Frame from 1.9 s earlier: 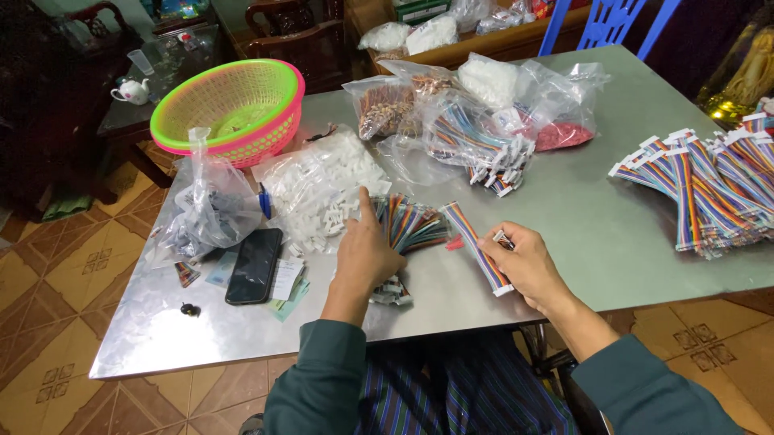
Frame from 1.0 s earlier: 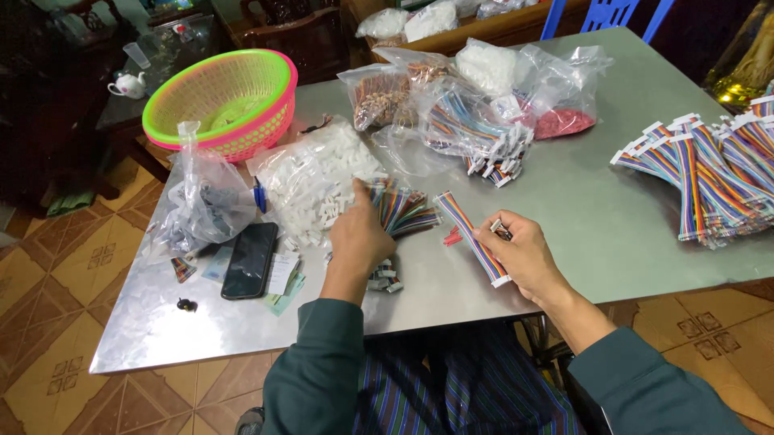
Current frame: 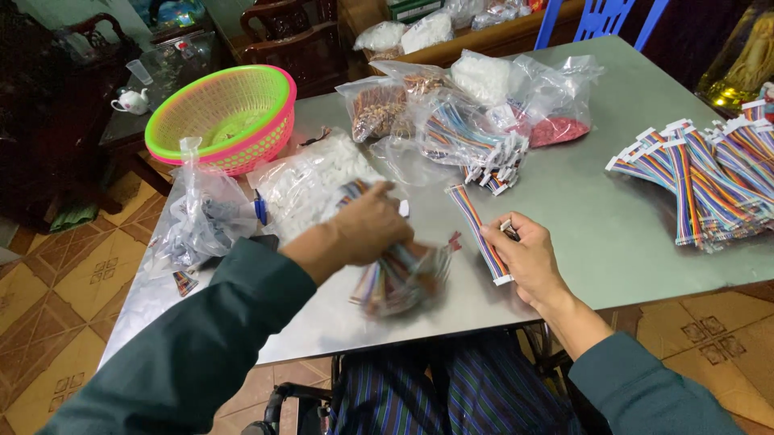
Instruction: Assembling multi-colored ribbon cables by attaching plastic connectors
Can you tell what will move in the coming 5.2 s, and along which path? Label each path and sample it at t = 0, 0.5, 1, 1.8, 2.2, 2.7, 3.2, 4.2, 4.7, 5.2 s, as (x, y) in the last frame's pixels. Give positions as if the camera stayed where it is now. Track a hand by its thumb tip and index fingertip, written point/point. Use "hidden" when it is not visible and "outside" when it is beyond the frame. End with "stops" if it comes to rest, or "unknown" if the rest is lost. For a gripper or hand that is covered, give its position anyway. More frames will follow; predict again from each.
bundle of rainbow ribbon cables: (389, 254) (368, 264) (340, 254) (358, 259) (329, 259) stops
single rainbow ribbon cable: (479, 234) (480, 224) (414, 249) (413, 267) (413, 267) (413, 267) (407, 290) (394, 338) (432, 221) (449, 235)
small white plastic connector: hidden hidden hidden hidden (315, 195) (350, 189) hidden hidden hidden (396, 243)
small white plastic connector: (505, 226) (500, 227) (492, 228) (479, 228) (461, 228) (476, 215) (478, 214) (479, 216) (523, 196) (521, 231)
left hand: (383, 242)/(395, 241) (344, 255)/(394, 226) (363, 314)/(374, 288) (335, 228)/(330, 221) (314, 205)/(313, 193) (356, 200)/(355, 189) (416, 233)/(410, 217) (399, 281)/(412, 273) (376, 242)/(374, 227) (398, 250)/(395, 237)
right hand: (481, 232)/(487, 234) (488, 235)/(476, 219) (408, 238)/(410, 243) (463, 241)/(459, 232) (453, 234)/(455, 232) (466, 222)/(467, 219) (471, 222)/(463, 216) (471, 224)/(463, 220) (491, 200)/(492, 188) (485, 215)/(485, 212)

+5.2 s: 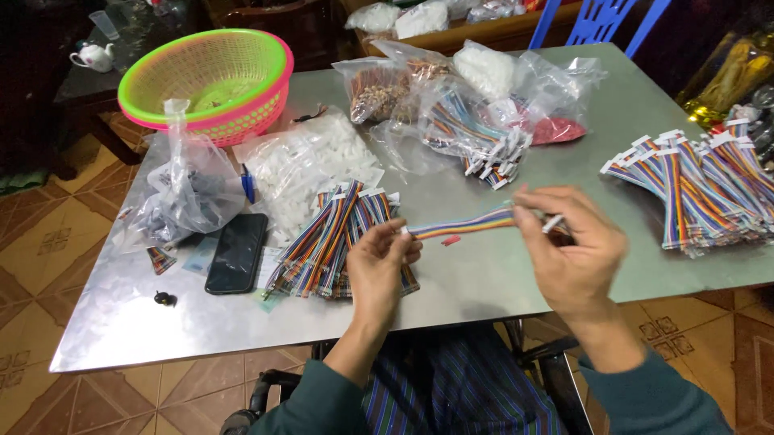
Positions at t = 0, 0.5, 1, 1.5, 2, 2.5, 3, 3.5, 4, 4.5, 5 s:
single rainbow ribbon cable: (462, 225) (485, 228) (479, 223) (494, 239) (491, 244) (478, 254) (482, 251) (471, 256) (469, 253) (476, 243) (462, 254)
small white plastic connector: (404, 230) (420, 240) (423, 241) (430, 244) (430, 245) (432, 250) (432, 249) (429, 252) (430, 250) (427, 245) (413, 251)
small white plastic connector: (553, 224) (464, 248) (461, 251) (455, 260) (454, 262) (454, 266) (459, 260) (449, 269) (451, 268) (481, 260) (489, 231)
left hand: (405, 237)/(402, 224) (417, 241)/(418, 229) (422, 241)/(425, 226) (429, 243)/(431, 231) (425, 248)/(427, 236) (431, 246)/(438, 238) (428, 246)/(435, 241) (427, 247)/(434, 242) (428, 247)/(436, 240) (425, 244)/(430, 236) (412, 253)/(412, 244)
right hand: (516, 205)/(516, 202) (442, 246)/(433, 228) (441, 245)/(430, 224) (436, 254)/(429, 237) (435, 255)/(427, 237) (433, 257)/(424, 233) (430, 259)/(428, 238) (429, 256)/(418, 236) (433, 259)/(425, 238) (451, 249)/(454, 269) (493, 238)/(464, 240)

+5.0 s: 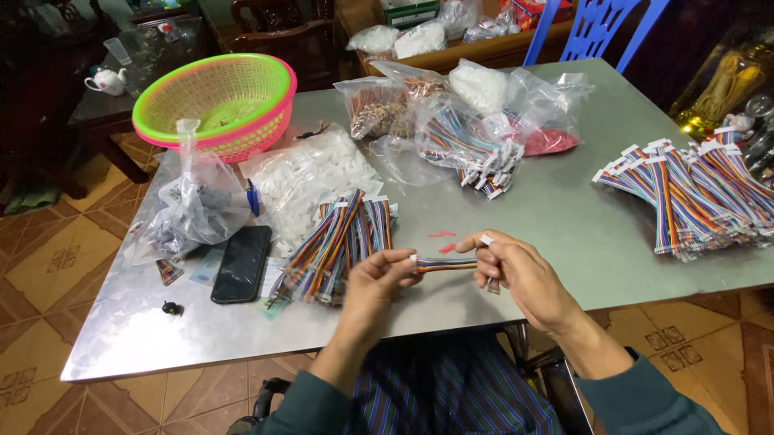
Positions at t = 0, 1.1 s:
single rainbow ribbon cable: (462, 262) (477, 257)
small white plastic connector: (486, 239) (440, 264)
left hand: (413, 262)/(414, 254) (435, 267)/(435, 256)
right hand: (489, 246)/(463, 248) (438, 270)/(452, 285)

